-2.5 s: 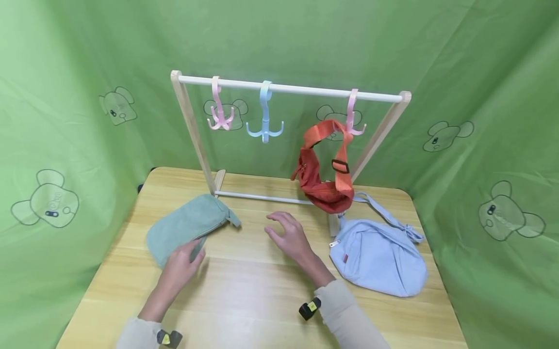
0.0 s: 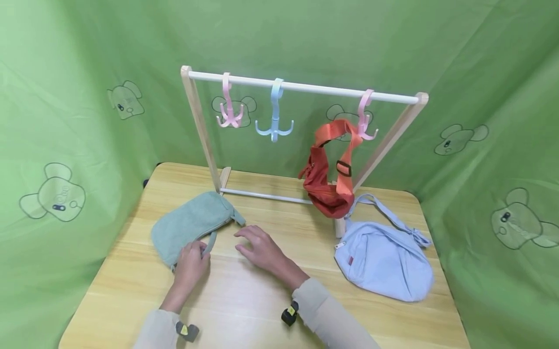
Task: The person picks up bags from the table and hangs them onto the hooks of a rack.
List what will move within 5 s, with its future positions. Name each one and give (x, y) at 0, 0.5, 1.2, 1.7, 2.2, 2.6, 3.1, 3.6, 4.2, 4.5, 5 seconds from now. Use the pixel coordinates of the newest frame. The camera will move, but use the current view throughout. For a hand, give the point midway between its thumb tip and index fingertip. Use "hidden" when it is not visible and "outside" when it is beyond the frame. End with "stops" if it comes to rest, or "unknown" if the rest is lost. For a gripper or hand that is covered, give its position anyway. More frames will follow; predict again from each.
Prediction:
green shoulder bag: (190, 223) (190, 223) (191, 223) (190, 223) (191, 223) (194, 222) (196, 220) (196, 218) (198, 217) (200, 216) (205, 216)
left hand: (221, 248) (221, 249) (222, 257) (223, 260) (223, 260) (221, 258) (217, 252) (216, 248) (218, 243) (220, 240) (222, 234)
right hand: (250, 240) (242, 242) (231, 250) (230, 255) (230, 256) (231, 258) (238, 257) (243, 251) (253, 243) (256, 240) (259, 240)

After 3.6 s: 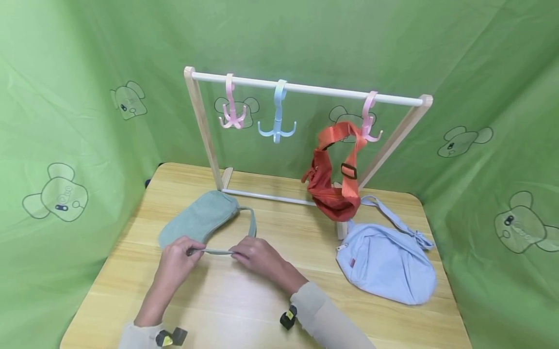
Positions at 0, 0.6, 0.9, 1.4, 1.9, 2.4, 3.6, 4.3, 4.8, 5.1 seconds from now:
green shoulder bag: (198, 219) (200, 218) (201, 216) (206, 217) (211, 219) (214, 218) (242, 217) (251, 219) (249, 219) (247, 214)
left hand: (218, 249) (220, 244) (222, 241) (224, 235) (221, 224) (216, 211) (229, 190) (233, 182) (230, 172) (227, 168)
right hand: (245, 252) (255, 244) (258, 242) (261, 242) (257, 236) (260, 231) (289, 200) (301, 190) (299, 181) (297, 177)

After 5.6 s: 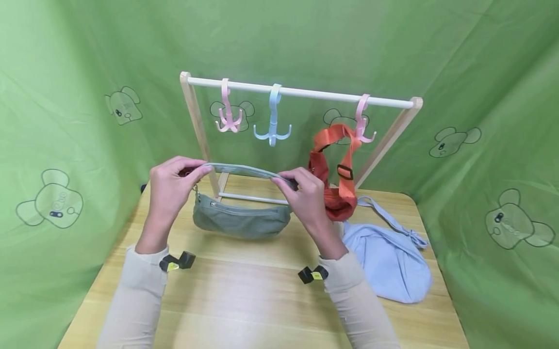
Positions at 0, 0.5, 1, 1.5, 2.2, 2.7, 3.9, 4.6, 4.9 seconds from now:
green shoulder bag: (241, 218) (241, 210) (238, 211) (236, 202) (234, 199) stops
left hand: (222, 166) (224, 156) (221, 143) (219, 134) (218, 126) (218, 125) (221, 128) stops
right hand: (290, 177) (289, 170) (285, 161) (279, 156) (273, 148) stops

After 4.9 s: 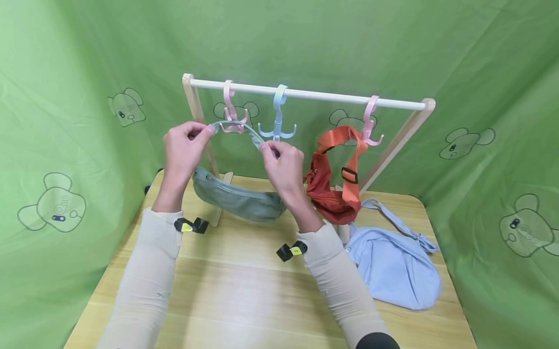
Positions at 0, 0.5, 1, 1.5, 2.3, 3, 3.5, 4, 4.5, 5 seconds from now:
green shoulder bag: (238, 201) (237, 205) (235, 207) (233, 206) (229, 206) (228, 208) (227, 209) (225, 208) (226, 201) (225, 202)
pink plastic hook: (231, 111) (228, 113) (226, 114) (224, 115) (206, 114) stops
left hand: (226, 130) (224, 134) (224, 141) (225, 146) (215, 153) (212, 155) (210, 158) (207, 161) (207, 167) (212, 178)
right hand: (276, 146) (271, 151) (267, 159) (266, 167) (268, 180) (272, 190) (272, 193) (273, 197) (272, 201) (271, 208)

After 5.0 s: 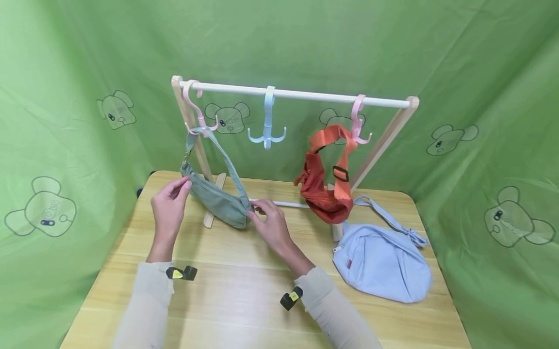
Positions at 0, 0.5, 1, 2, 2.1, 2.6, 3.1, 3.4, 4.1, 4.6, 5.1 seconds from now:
green shoulder bag: (218, 203) (223, 193) stops
left hand: (205, 179) (213, 189) (222, 197) (233, 205) (234, 207) (238, 211) (244, 215) (247, 218) (253, 224) (258, 227) (264, 229)
right hand: (263, 207) (269, 211) (277, 216) (295, 226) (296, 227) (305, 231) (316, 234) (321, 234) (332, 236) (341, 236) (348, 236)

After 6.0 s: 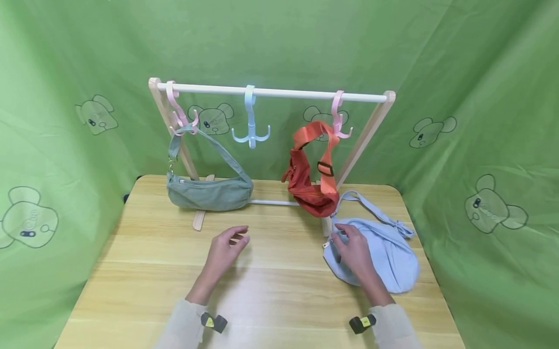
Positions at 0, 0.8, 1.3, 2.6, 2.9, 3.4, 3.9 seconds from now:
left hand: (263, 232) (281, 238) (289, 236) (305, 236) (307, 235) (316, 233) (320, 234)
right hand: (347, 228) (357, 224) (361, 219) (375, 210) (376, 208) (380, 204) (380, 201)

